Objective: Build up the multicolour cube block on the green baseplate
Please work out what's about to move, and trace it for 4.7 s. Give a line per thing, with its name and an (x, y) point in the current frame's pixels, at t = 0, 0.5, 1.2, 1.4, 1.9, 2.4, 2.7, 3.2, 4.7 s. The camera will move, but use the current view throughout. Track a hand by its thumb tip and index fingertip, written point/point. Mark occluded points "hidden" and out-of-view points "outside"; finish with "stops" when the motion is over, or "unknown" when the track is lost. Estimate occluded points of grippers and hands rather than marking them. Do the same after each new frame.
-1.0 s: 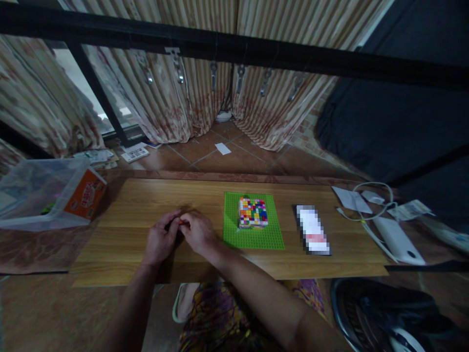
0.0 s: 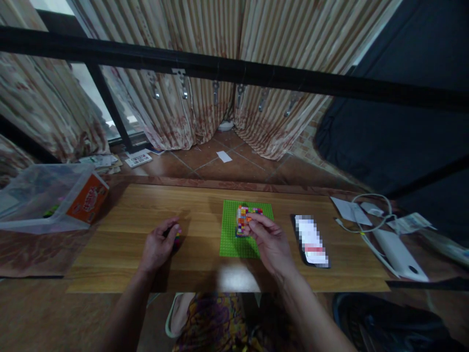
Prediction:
small orange brick: (248, 220) (250, 206) hidden hidden hidden hidden hidden hidden hidden
small orange brick: hidden hidden hidden hidden hidden hidden hidden (212, 256) (245, 208)
left hand: (178, 226)/(180, 223) (179, 226)/(179, 222) (179, 227)/(180, 221) (179, 227)/(180, 221) (179, 227)/(180, 221) (176, 225)/(177, 221) (155, 221)/(161, 221) (214, 245)/(218, 251) (175, 238)/(173, 232)
right hand: (251, 222)/(249, 217) (254, 207)/(248, 207) (247, 207)/(235, 193) (246, 206)/(233, 193) (244, 206)/(233, 193) (246, 205)/(242, 192) (226, 229)/(219, 224) (216, 260)/(209, 259) (246, 208)/(244, 209)

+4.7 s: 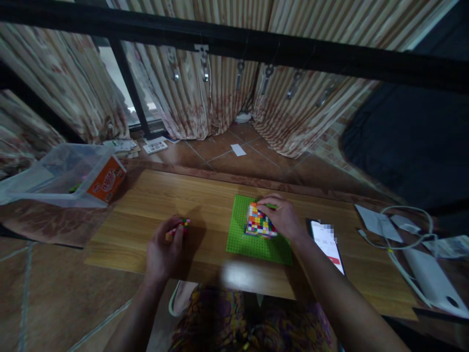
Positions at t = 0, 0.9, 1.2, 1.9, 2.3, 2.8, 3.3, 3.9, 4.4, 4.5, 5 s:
pile of small multicolour bricks: (183, 224) (179, 223) (178, 225) (181, 232) hidden hidden hidden hidden hidden hidden (204, 226)
left hand: (183, 227)/(181, 221) (184, 226)/(181, 216) (182, 229)/(180, 216) (192, 237)/(186, 216) (194, 231)/(192, 219) (222, 222)/(226, 214) (220, 226)/(227, 215) (221, 226)/(228, 215) (218, 228)/(225, 213) (217, 228)/(225, 212) (213, 228)/(220, 208)
right hand: (258, 206)/(256, 206) (256, 205)/(255, 207) (266, 202)/(265, 199) (190, 223)/(187, 226) (208, 237)/(201, 238) (270, 205)/(266, 204) (261, 205)/(257, 205) (260, 206)/(256, 207) (259, 210)/(251, 206) (240, 219)/(230, 218) (227, 224)/(221, 219)

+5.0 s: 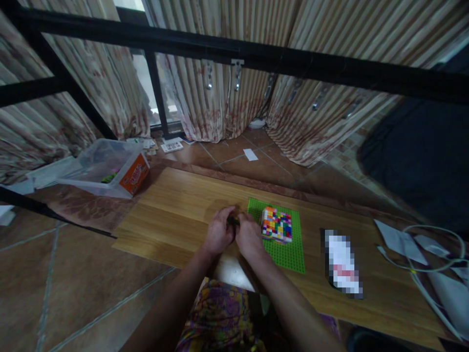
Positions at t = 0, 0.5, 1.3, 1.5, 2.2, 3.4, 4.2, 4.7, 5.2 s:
small lime brick: hidden hidden hidden hidden hidden (230, 213) (226, 211) (284, 212) (280, 210)
left hand: (227, 227)/(236, 209) (231, 226)/(240, 214) (234, 223)/(240, 216) (234, 223)/(240, 215) (233, 224)/(240, 215) (230, 216)/(230, 208) (223, 211)/(223, 208) (228, 212)/(226, 209) (229, 212)/(227, 209)
right hand: (242, 224)/(236, 220) (242, 226)/(236, 228) (287, 213)/(282, 212) (283, 212)/(278, 210) (278, 212)/(276, 209) (249, 222)/(239, 218) (228, 212)/(224, 215) (292, 213)/(288, 215) (284, 212)/(279, 213)

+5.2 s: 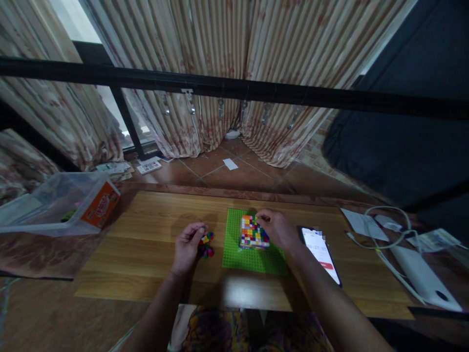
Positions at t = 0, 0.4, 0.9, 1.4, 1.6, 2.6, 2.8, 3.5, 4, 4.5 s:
small green brick: hidden hidden hidden (215, 238) (233, 243) (265, 222) (263, 218) (258, 219) hidden hidden
left hand: (205, 229)/(204, 226) (205, 229)/(204, 226) (205, 230)/(204, 227) (214, 236)/(217, 232) (233, 244)/(235, 238) (233, 240)/(233, 239) (209, 235)/(207, 233) (197, 238)/(197, 235) (196, 248)/(199, 239) (194, 264)/(201, 245)
right hand: (259, 219)/(255, 220) (257, 218)/(254, 220) (257, 219)/(255, 222) (251, 235)/(244, 233) (239, 250)/(231, 245) (270, 228)/(266, 225) (265, 218)/(262, 217) (260, 221)/(258, 218) (264, 221)/(262, 214) (213, 256)/(210, 256)

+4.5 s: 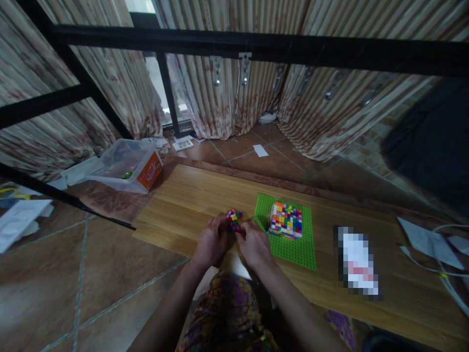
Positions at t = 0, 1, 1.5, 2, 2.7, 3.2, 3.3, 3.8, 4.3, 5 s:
left hand: (223, 234)/(231, 219) (235, 232)/(238, 226) (235, 232)/(237, 227) (235, 231)/(237, 226) (234, 231)/(237, 226) (231, 234)/(238, 227) (227, 236)/(236, 226) (224, 234)/(227, 214) (230, 233)/(235, 217) (233, 234)/(238, 224)
right hand: (240, 232)/(237, 231) (306, 212)/(303, 211) (300, 208)/(292, 207) (300, 208)/(291, 194) (298, 210)/(290, 192) (301, 206)/(301, 191) (295, 212)/(292, 202) (237, 234)/(238, 209) (240, 230)/(234, 218) (242, 232)/(235, 225)

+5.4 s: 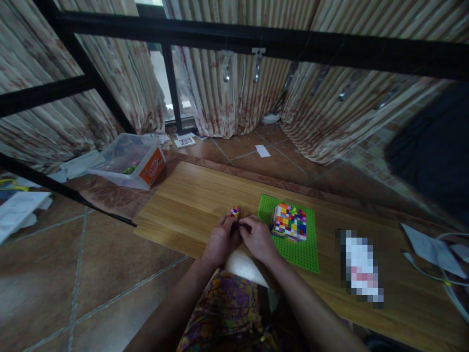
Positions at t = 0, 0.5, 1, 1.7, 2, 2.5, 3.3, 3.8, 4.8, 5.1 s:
handful of purple, blue and green bricks: (236, 227) (231, 222) (222, 222) (233, 231) (254, 242) (287, 244) (266, 232) (267, 230) (280, 246) (283, 254)
small green brick: hidden hidden hidden hidden hidden (294, 239) (301, 209) (300, 209) hidden hidden
left hand: (237, 232)/(241, 222) (231, 228)/(235, 217) (221, 212)/(227, 214) (239, 216)/(241, 215) (265, 229)/(261, 224) (297, 234)/(288, 229) (278, 219)/(274, 220) (279, 218)/(275, 219) (263, 215)/(290, 222) (271, 224)/(296, 232)
right hand: (242, 228)/(236, 225) (239, 225)/(231, 218) (228, 223)/(219, 215) (243, 227)/(243, 221) (267, 235)/(261, 230) (300, 242)/(293, 239) (305, 210)/(300, 209) (303, 210)/(298, 211) (288, 243)/(279, 240) (293, 255)/(283, 253)

